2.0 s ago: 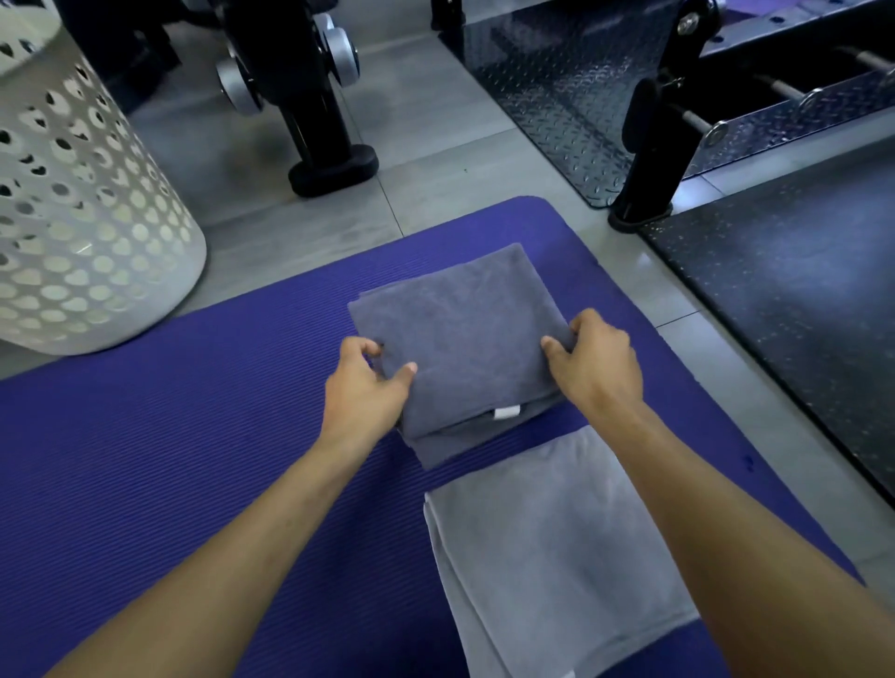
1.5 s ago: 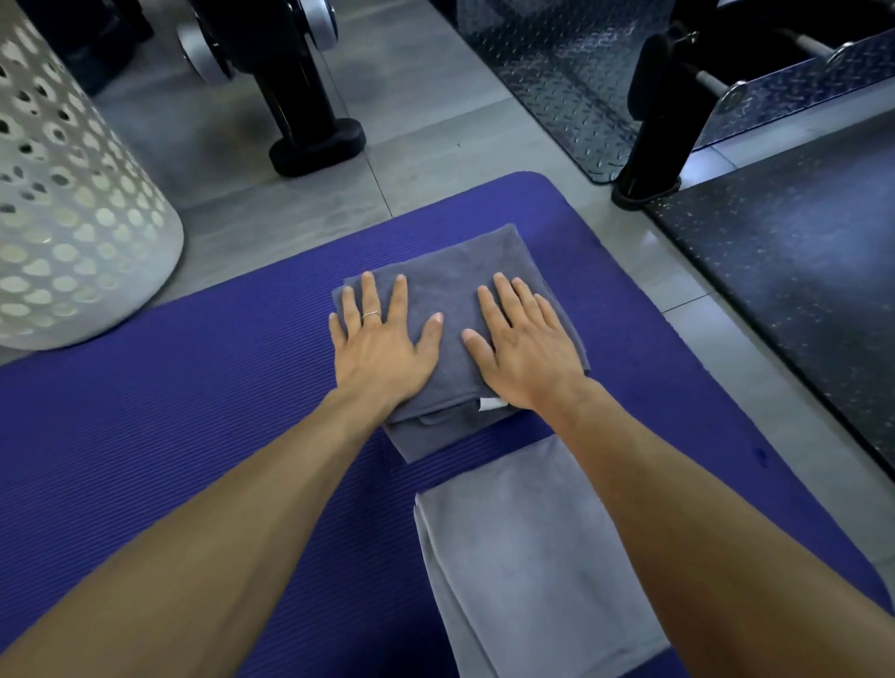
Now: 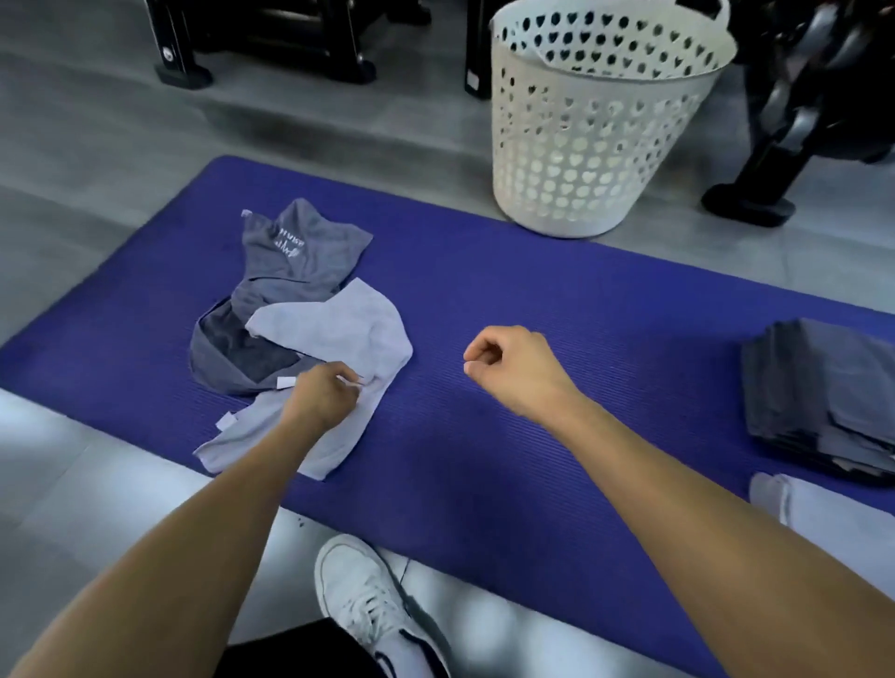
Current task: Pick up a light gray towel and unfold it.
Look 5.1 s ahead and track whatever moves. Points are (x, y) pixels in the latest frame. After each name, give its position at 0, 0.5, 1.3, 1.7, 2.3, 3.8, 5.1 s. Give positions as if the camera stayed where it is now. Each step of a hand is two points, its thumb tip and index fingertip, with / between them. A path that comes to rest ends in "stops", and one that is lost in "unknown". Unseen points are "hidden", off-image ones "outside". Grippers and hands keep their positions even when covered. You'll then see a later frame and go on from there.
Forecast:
light gray towel: (336, 350) (335, 365) (558, 442) (784, 476) (792, 519) (817, 559) (880, 579)
left hand: (353, 387)/(360, 387) (361, 354)/(360, 338) (562, 330)/(570, 333) (814, 300)/(804, 300) (738, 378)/(743, 383) (736, 393)/(715, 408) (763, 436)/(783, 397)
right hand: (471, 363)/(467, 365) (442, 364)/(439, 365) (617, 441)/(633, 374) outside outside outside outside

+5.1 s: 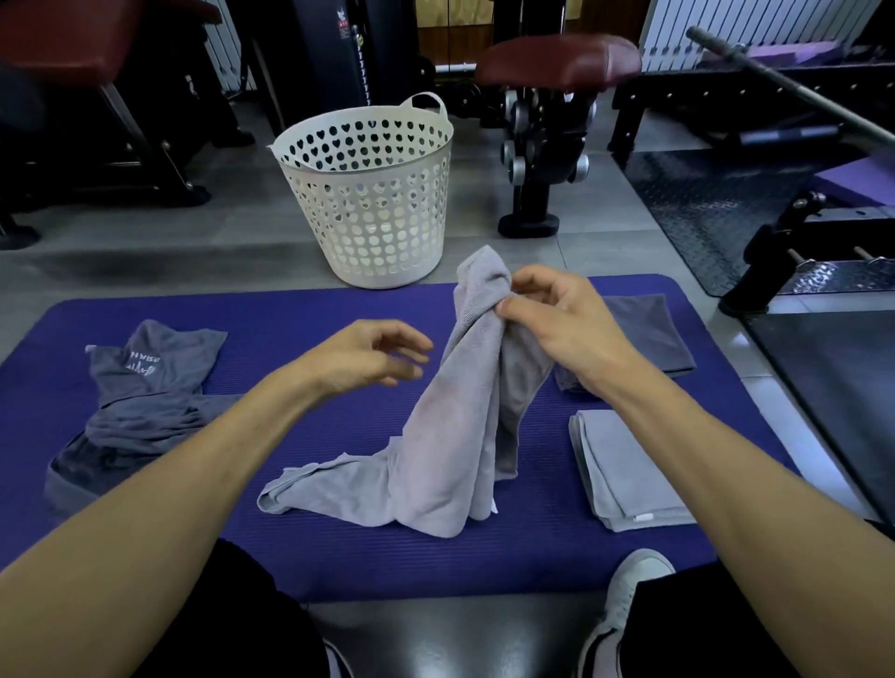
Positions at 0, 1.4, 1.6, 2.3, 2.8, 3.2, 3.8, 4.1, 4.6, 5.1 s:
light gray towel: (447, 426) (460, 439) (470, 424) (455, 427) (448, 431) (426, 447) (430, 435) (428, 448) (434, 438) (395, 432)
left hand: (422, 377)/(432, 351) (449, 349)/(445, 330) (442, 388)/(450, 374) (425, 388)/(423, 358) (417, 326)/(417, 339) (425, 391)/(419, 377) (399, 323)/(400, 334) (383, 335)/(370, 340) (368, 312)/(374, 328) (325, 312)/(328, 328)
right hand: (498, 306)/(493, 303) (474, 340)/(485, 346) (486, 320)/(491, 326) (458, 351)/(458, 343) (429, 372)/(436, 297) (453, 324)/(450, 333) (419, 374)/(429, 345) (412, 359)/(430, 370) (437, 322)/(444, 345) (373, 421)/(411, 420)

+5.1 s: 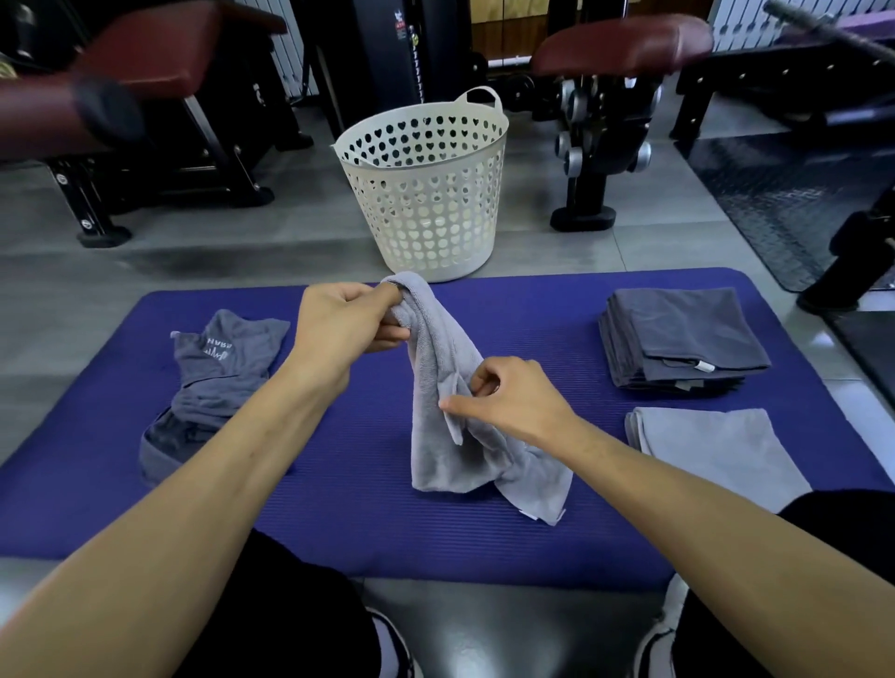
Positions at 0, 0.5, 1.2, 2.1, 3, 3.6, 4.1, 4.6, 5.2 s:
light gray towel: (459, 412) (458, 416) (480, 413) (465, 404) (482, 412) (458, 411) (464, 420) (482, 405) (521, 339)
left hand: (395, 295)/(398, 310) (378, 352)/(371, 367) (448, 311)/(450, 318) (407, 287)/(409, 291) (429, 287)/(436, 290) (393, 295)/(394, 299) (417, 341)/(393, 342) (407, 316)/(404, 319) (392, 162)/(387, 172)
right hand: (438, 401)/(473, 402) (493, 328)/(483, 339) (505, 333)/(518, 338) (513, 372)/(514, 375) (501, 347)/(502, 372) (509, 416)/(513, 421) (550, 327)/(539, 335) (583, 328)/(575, 327) (686, 127)/(665, 135)

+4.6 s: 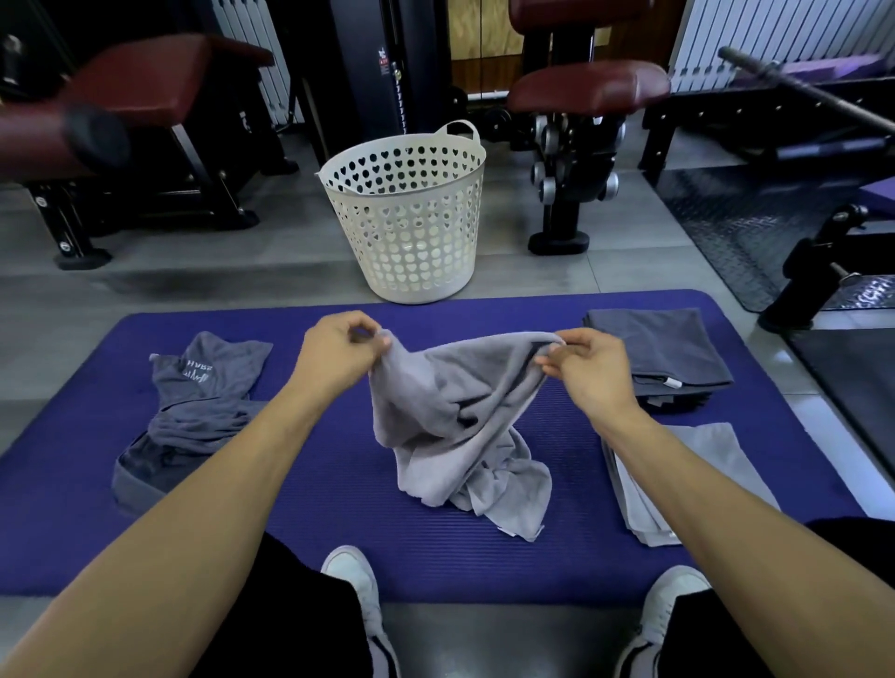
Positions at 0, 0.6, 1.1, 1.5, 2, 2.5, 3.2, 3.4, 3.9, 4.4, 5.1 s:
light gray towel: (459, 422) (490, 358) outside outside (459, 51) outside (489, 283) (485, 423) (484, 519) (479, 505) (474, 507)
left hand: (387, 337)/(384, 340) (371, 196)/(366, 205) outside unknown
right hand: (552, 347)/(546, 346) (628, 171)/(611, 178) unknown

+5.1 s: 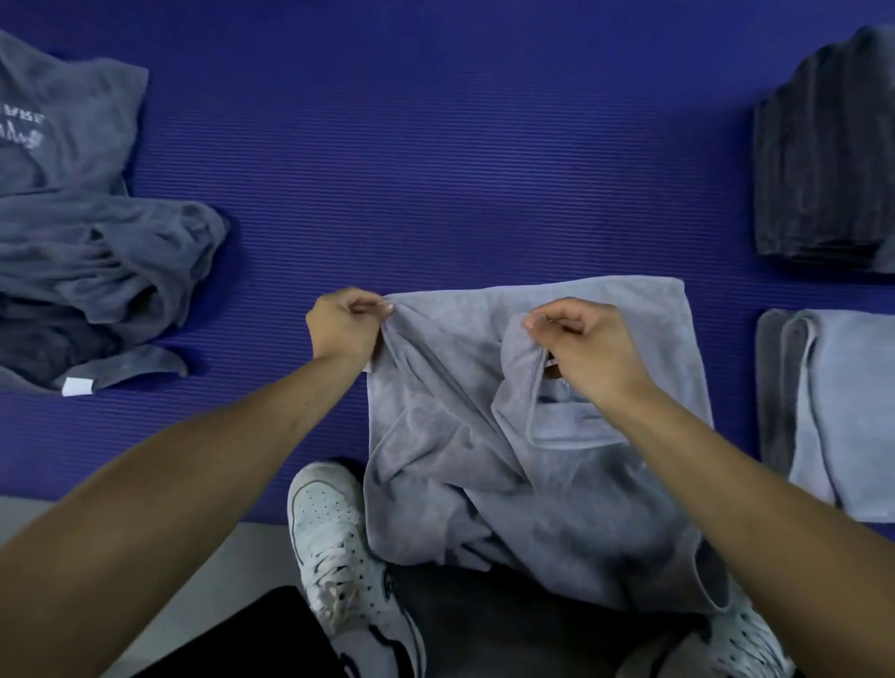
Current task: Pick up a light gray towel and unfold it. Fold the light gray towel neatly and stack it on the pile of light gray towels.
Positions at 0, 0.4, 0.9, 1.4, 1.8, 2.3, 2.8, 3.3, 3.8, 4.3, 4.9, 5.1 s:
light gray towel: (531, 447) (533, 448) (547, 448) (564, 458) (555, 453) (549, 452) (596, 373) (706, 219) (597, 396) outside (534, 417) (538, 420)
left hand: (391, 303)/(387, 303) (382, 298)/(373, 293) (515, 297)/(507, 302) (569, 297)/(564, 300) (572, 293)/(569, 297) (571, 294)/(571, 300) (564, 163)/(539, 182) unknown
right hand: (530, 317)/(524, 324) (524, 318)/(518, 324) (608, 316)/(613, 318) (674, 282)/(672, 280) (670, 283)/(675, 287) (673, 290)/(684, 285) outside unknown

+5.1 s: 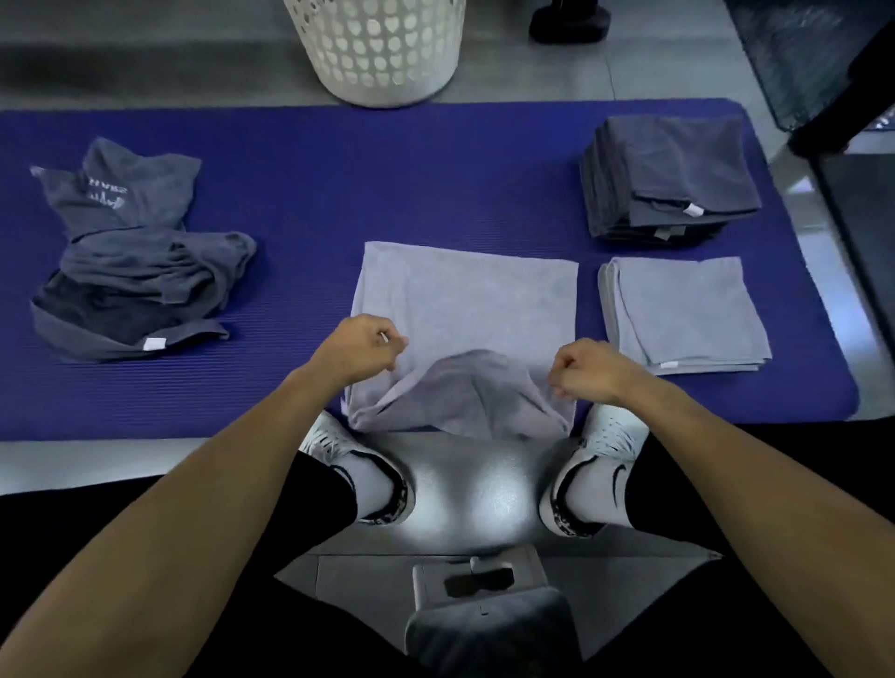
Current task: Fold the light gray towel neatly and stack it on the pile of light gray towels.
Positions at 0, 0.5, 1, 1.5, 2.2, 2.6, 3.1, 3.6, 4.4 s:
light gray towel: (466, 340) (466, 340) (463, 344) (463, 334) (456, 338) (461, 331) (469, 340) (483, 337) (484, 347)
left hand: (406, 340)/(399, 355) (495, 304)/(497, 289) (492, 314)/(506, 270) (429, 266)/(431, 266) (374, 234)/(366, 232) (435, 288)/(440, 286) (497, 398)/(505, 399) (563, 427)/(563, 406) (560, 450)/(562, 449)
right hand: (557, 380)/(554, 387) (590, 281)/(579, 287) (568, 261)/(568, 263) (504, 261)/(503, 259) (450, 271)/(451, 270) (534, 331)/(530, 327) (553, 441)/(577, 432) (586, 428)/(569, 415) (577, 438)/(579, 437)

